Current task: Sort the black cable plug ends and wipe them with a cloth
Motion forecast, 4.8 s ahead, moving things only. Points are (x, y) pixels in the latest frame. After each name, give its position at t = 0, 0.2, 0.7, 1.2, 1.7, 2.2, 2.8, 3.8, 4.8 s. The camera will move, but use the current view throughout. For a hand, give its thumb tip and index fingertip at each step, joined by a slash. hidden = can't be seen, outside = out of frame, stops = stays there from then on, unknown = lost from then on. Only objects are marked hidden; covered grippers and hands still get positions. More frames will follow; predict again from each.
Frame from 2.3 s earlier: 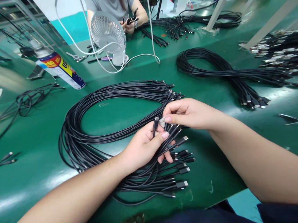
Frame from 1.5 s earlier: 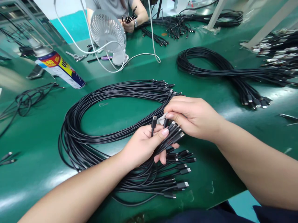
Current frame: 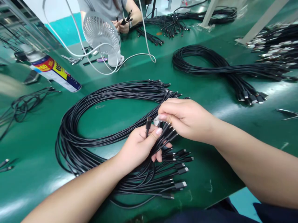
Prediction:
small grey cloth: (156, 121) (158, 117) (161, 118) (159, 122) (158, 114) (172, 131) (162, 119) (162, 121) (152, 117)
bunch of black USB cables: (158, 139) (158, 139) (157, 136) (157, 136) (155, 132) (152, 129) (154, 133) stops
left hand: (167, 127)/(165, 141) (166, 128)/(164, 140) (167, 129)/(160, 134) (165, 129)/(163, 130) (167, 128)/(161, 131) (162, 125)/(155, 130) (167, 132)/(161, 130) (168, 135)/(162, 134) (167, 134)/(160, 134)
right hand: (160, 115)/(164, 122) (161, 113)/(164, 122) (162, 116)/(169, 126) (155, 128)/(162, 127) (158, 113)/(163, 121) (156, 112)/(165, 121) (156, 126)/(165, 125) (157, 126)/(167, 128) (156, 128)/(158, 116)

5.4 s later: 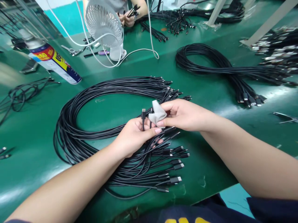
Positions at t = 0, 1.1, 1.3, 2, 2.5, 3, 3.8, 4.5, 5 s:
small grey cloth: (157, 113) (160, 111) (163, 108) (163, 116) (162, 116) (162, 111) (157, 118) (157, 123) (157, 126)
bunch of black USB cables: (150, 129) (150, 128) (150, 128) (149, 127) (150, 127) (148, 125) (146, 123) stops
left hand: (167, 129)/(159, 130) (166, 131)/(157, 127) (166, 130)/(156, 126) (166, 129)/(153, 126) (165, 128)/(155, 124) (164, 124)/(152, 121) (160, 122)/(156, 119) (161, 122)/(156, 119) (159, 121)/(153, 118)
right hand: (156, 126)/(157, 124) (156, 119)/(158, 116) (158, 111)/(164, 116) (164, 126)/(165, 126) (162, 125)/(158, 126) (161, 120)/(159, 118) (159, 123)/(159, 118) (157, 124)/(160, 122) (158, 125)/(156, 123)

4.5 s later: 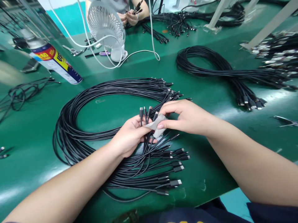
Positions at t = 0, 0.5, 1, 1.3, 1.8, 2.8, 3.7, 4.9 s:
small grey cloth: (157, 125) (158, 128) (160, 127) (161, 130) (160, 128) (167, 121) (161, 112) (157, 123)
left hand: (162, 124)/(157, 121) (159, 123)/(154, 120) (156, 123)/(152, 122) (157, 123)/(157, 120) (155, 122)/(156, 119) (152, 117)/(154, 121) (157, 121)/(155, 121) (162, 131)/(157, 126)
right hand: (157, 126)/(160, 124) (158, 127)/(156, 125) (159, 126)/(159, 126) (160, 129)/(160, 126) (160, 128)/(163, 128) (160, 120)/(157, 115) (164, 105)/(165, 103) (154, 116)/(161, 116)

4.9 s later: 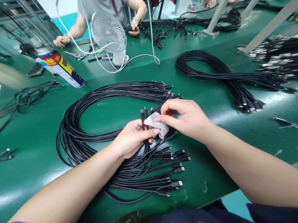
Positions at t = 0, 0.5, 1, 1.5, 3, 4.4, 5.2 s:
small grey cloth: (158, 125) (163, 127) (162, 129) (162, 132) (160, 123) (169, 141) (163, 133)
left hand: (163, 133)/(158, 128) (165, 133)/(160, 131) (165, 134)/(159, 132) (165, 137)/(158, 133) (161, 130)/(154, 129) (158, 122)/(149, 124) (165, 129)/(157, 130)
right hand: (155, 118)/(161, 118) (159, 121)/(160, 125) (156, 124)/(158, 125) (154, 128)/(158, 126) (156, 116)/(164, 120) (171, 145)/(174, 144) (159, 129)/(169, 131)

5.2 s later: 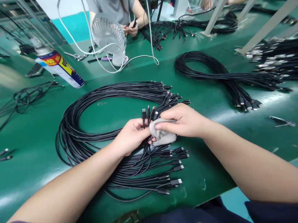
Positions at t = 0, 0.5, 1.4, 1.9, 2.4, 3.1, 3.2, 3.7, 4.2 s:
small grey cloth: (162, 132) (164, 132) (166, 128) (166, 129) (166, 129) (159, 122) (159, 119) (172, 97) (162, 116)
left hand: (164, 127)/(157, 129) (163, 124)/(155, 128) (163, 124)/(156, 127) (163, 126)/(155, 128) (165, 131)/(156, 131) (164, 129)/(155, 133) (163, 127)/(155, 133) (161, 124)/(156, 130) (160, 121)/(157, 126)
right hand: (158, 128)/(169, 129) (160, 127)/(163, 127) (162, 121)/(165, 122) (164, 122)/(164, 125) (162, 120)/(165, 122) (160, 117)/(161, 119) (163, 114)/(164, 116) (174, 91)/(170, 96) (160, 109)/(157, 119)

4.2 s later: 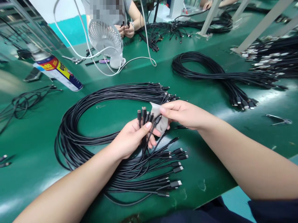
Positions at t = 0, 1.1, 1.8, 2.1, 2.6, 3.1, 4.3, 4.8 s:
small grey cloth: (160, 118) (162, 126) (159, 120) (166, 110) (170, 136) (163, 123) (162, 123) (166, 118)
left hand: (157, 123)/(155, 128) (162, 132)/(155, 129) (159, 128)/(150, 125) (159, 128)/(149, 125) (158, 128)/(150, 127) (157, 125)/(149, 123) (158, 125)/(149, 121) (158, 126)/(149, 124)
right hand: (157, 111)/(155, 121) (156, 128)/(158, 123) (156, 110)/(159, 116) (164, 101)/(168, 107) (170, 142)/(162, 139) (159, 127)/(160, 126) (161, 121)/(163, 117) (160, 109)/(164, 115)

